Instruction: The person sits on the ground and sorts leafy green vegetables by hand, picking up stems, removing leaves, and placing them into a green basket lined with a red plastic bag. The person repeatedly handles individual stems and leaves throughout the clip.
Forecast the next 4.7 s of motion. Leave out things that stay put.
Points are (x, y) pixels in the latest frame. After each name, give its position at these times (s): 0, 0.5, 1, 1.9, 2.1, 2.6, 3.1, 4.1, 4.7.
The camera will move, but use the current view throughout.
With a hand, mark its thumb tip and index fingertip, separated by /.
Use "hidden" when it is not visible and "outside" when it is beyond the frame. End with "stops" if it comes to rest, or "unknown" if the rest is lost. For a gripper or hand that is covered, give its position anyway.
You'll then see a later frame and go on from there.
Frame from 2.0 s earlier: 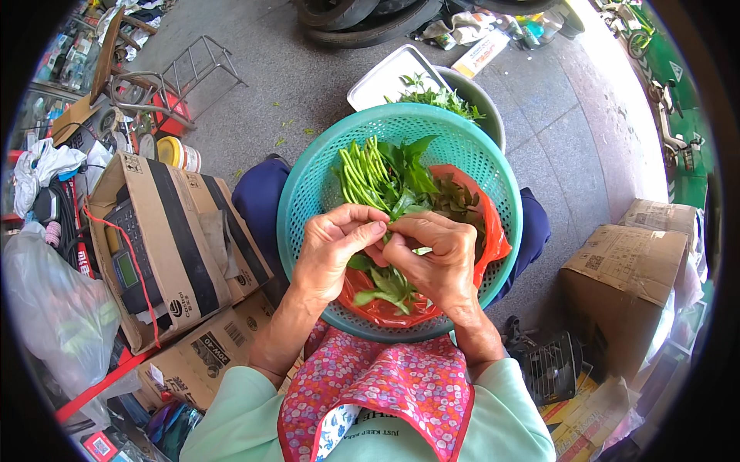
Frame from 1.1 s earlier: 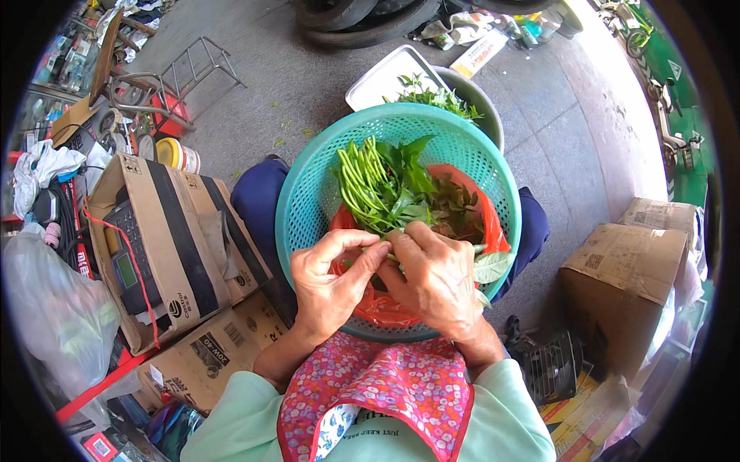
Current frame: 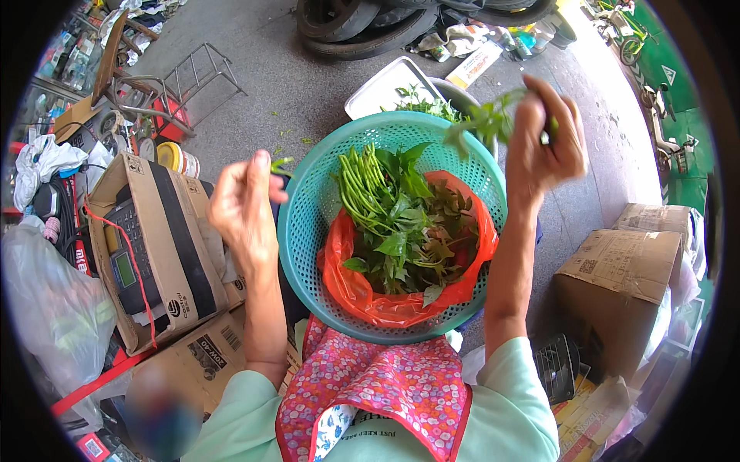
leafy green sprig: hidden hidden (437, 249) (395, 267) (395, 265) (396, 260) (397, 256) hidden hidden
left hand: (262, 156)/(269, 168) (302, 179)/(299, 169) (383, 235)/(390, 218) (391, 237)/(392, 231) (394, 236)/(395, 231) (386, 225)/(387, 231) (382, 228)/(382, 225) (251, 170)/(246, 158) (307, 182)/(306, 170)
right hand: (529, 98)/(527, 81) (430, 229)/(438, 227) (441, 261)/(441, 250) (403, 251)/(399, 248) (396, 247)/(398, 241) (422, 224)/(419, 219) (383, 246)/(391, 236) (462, 117)/(469, 104) (391, 222)/(395, 219)

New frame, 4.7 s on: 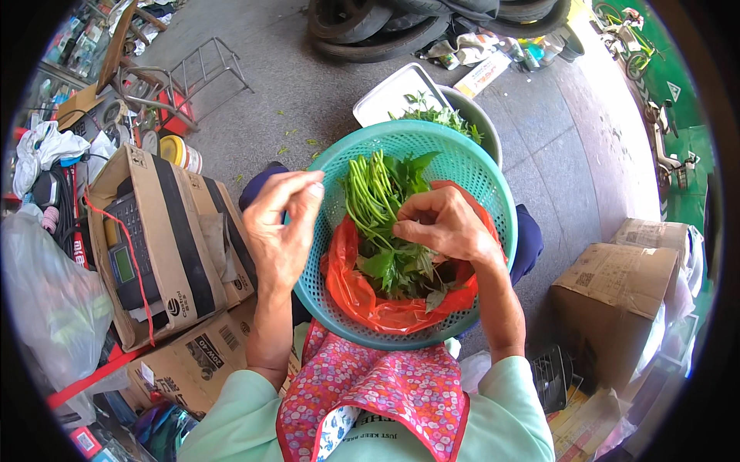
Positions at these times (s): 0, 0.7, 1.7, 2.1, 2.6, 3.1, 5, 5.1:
large bundle of leafy green stems: (380, 193) (380, 193) (380, 193) (380, 193) (380, 193) (380, 193) (412, 219) (412, 218)
leafy green sprig: (391, 256) (436, 269) (461, 284) (454, 309) (431, 286) (452, 253) hidden hidden
left hand: (317, 187)/(316, 175) (382, 233)/(386, 218) (450, 313)/(469, 300) (438, 298)/(443, 289) (467, 302)/(490, 295) (490, 303)/(516, 291) (354, 237)/(370, 197) (358, 244)/(370, 197)
right hand: (397, 230)/(401, 227) (410, 250)/(406, 255) (471, 311)/(481, 314) (466, 316)/(475, 322) (485, 305)/(488, 302) (501, 303)/(503, 301) (531, 254)/(531, 249) (532, 253)/(532, 247)

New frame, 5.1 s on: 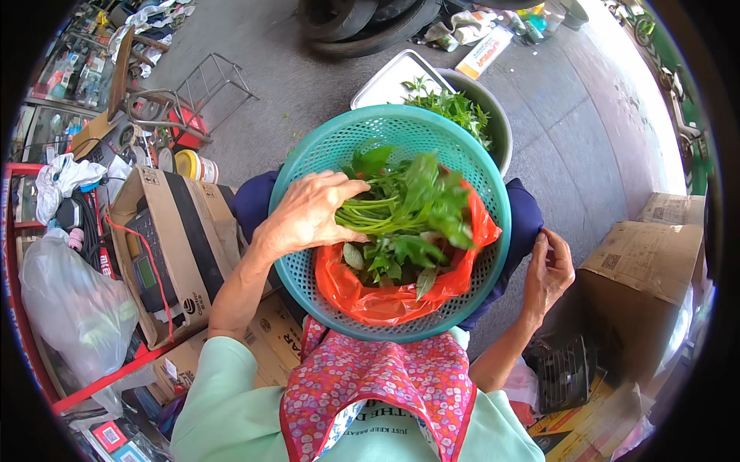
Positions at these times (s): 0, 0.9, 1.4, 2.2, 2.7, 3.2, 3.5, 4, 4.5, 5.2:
large bundle of leafy green stems: (399, 208) (361, 216) (357, 208) stops
small bunch of leafy sprigs: hidden hidden (388, 257) (387, 293) (401, 288) (394, 258) (400, 255) (400, 253) (400, 254) (444, 202)
left hand: (351, 237)/(360, 190) (342, 219)/(343, 191) (349, 220)/(351, 205) (372, 209)/(369, 204) (369, 200)/(368, 203) (364, 203)/(356, 211) (376, 225)/(364, 212) (370, 212)/(377, 226) (356, 206)/(357, 217) (351, 237)/(357, 244)
right hand: (543, 237)/(543, 231) (400, 215)/(384, 187) (379, 244)/(375, 233) (371, 225)/(375, 216) (438, 202)/(438, 193) (438, 247)/(446, 238) (375, 253)/(390, 256) (435, 229)/(426, 222) (462, 227)/(461, 223) (493, 186)/(485, 164)

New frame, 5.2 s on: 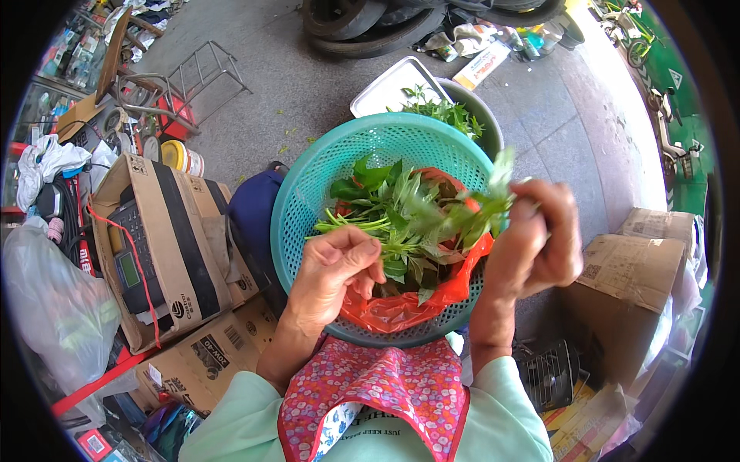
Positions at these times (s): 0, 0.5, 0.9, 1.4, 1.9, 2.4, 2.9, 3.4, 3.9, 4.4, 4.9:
small bunch of leafy sprigs: hidden hidden hidden (415, 225) (407, 270) (426, 271) (399, 269) (414, 297) (416, 281) (401, 258) (402, 260)
left hand: (371, 243)/(374, 250) (267, 182)/(260, 175) (285, 172)/(278, 167) (282, 164)/(277, 153) (355, 220)/(361, 209) (358, 230)/(363, 212) (381, 228)/(380, 214) (378, 222)/(377, 216) (354, 220)/(351, 217) (390, 233)/(374, 232) (398, 241)/(389, 238)
right hand: (520, 202)/(518, 183) (462, 83)/(470, 62) (368, 229)/(359, 215) (421, 182)/(399, 180) (388, 230)/(372, 236) (407, 213)/(392, 218) (383, 239)/(392, 233) (383, 232)/(384, 222) (611, 208)/(596, 183) (397, 256)/(403, 254) (410, 258)/(412, 256)

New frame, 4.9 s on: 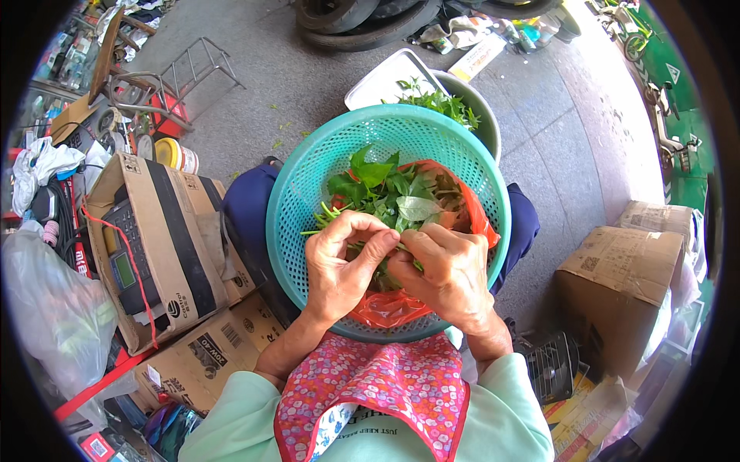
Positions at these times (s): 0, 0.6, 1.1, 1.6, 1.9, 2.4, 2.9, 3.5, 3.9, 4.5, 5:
large bundle of leafy green stems: (379, 206) (379, 206) (379, 206) (379, 206) (379, 206) (379, 206) (379, 206) (379, 206) (379, 206) (373, 222) (371, 192)
small bunch of leafy sprigs: (399, 254) (428, 266) (405, 258) (413, 251) (442, 260) (434, 246) (433, 212) (532, 132) hidden hidden hidden
left hand: (394, 235)/(385, 232) (381, 221)/(382, 232) (380, 211)/(366, 220) (393, 230)/(387, 227) (378, 231)/(369, 238) (381, 224)/(368, 239) (369, 200)/(375, 232) (270, 136)/(277, 141) (281, 134)/(276, 128) (347, 214)/(350, 207) (353, 203)/(356, 201)
right hand: (407, 252)/(409, 249) (489, 217)/(482, 212) (397, 249)/(408, 243) (399, 253)/(407, 242) (515, 201)/(501, 199) (392, 263)/(397, 248) (392, 221)/(405, 200) (571, 108)/(560, 93) (458, 96)/(471, 76) (426, 228)/(417, 205) (405, 239)/(403, 178)

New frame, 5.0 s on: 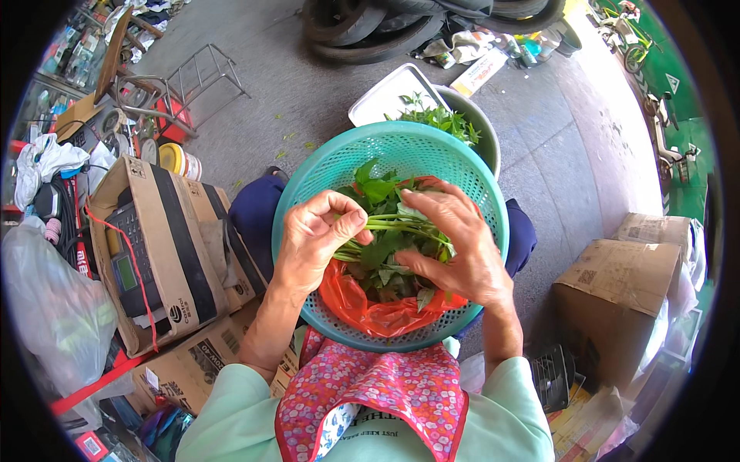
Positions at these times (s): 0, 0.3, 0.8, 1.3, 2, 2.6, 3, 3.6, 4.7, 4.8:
small bunch of leafy sprigs: (407, 226) (418, 244) (392, 281) (390, 288) (400, 294) (405, 275) (402, 284) (409, 286) (401, 260) (403, 258)
left hand: (358, 218)/(361, 215) (354, 226)/(360, 205) (376, 230)/(375, 223) (376, 220)/(374, 218) (384, 223)/(385, 237) (368, 221)/(357, 235) (391, 253)/(378, 244) (378, 228)/(375, 237) (380, 238)/(371, 227) (383, 241)/(376, 228)
right hand: (407, 253)/(407, 195) (405, 251)/(396, 230) (396, 245)/(389, 225) (382, 234)/(384, 229) (440, 212)/(440, 203) (390, 263)/(400, 250) (390, 287)/(398, 290) (425, 246)/(418, 240) (398, 259)/(402, 247) (401, 258)/(405, 245)

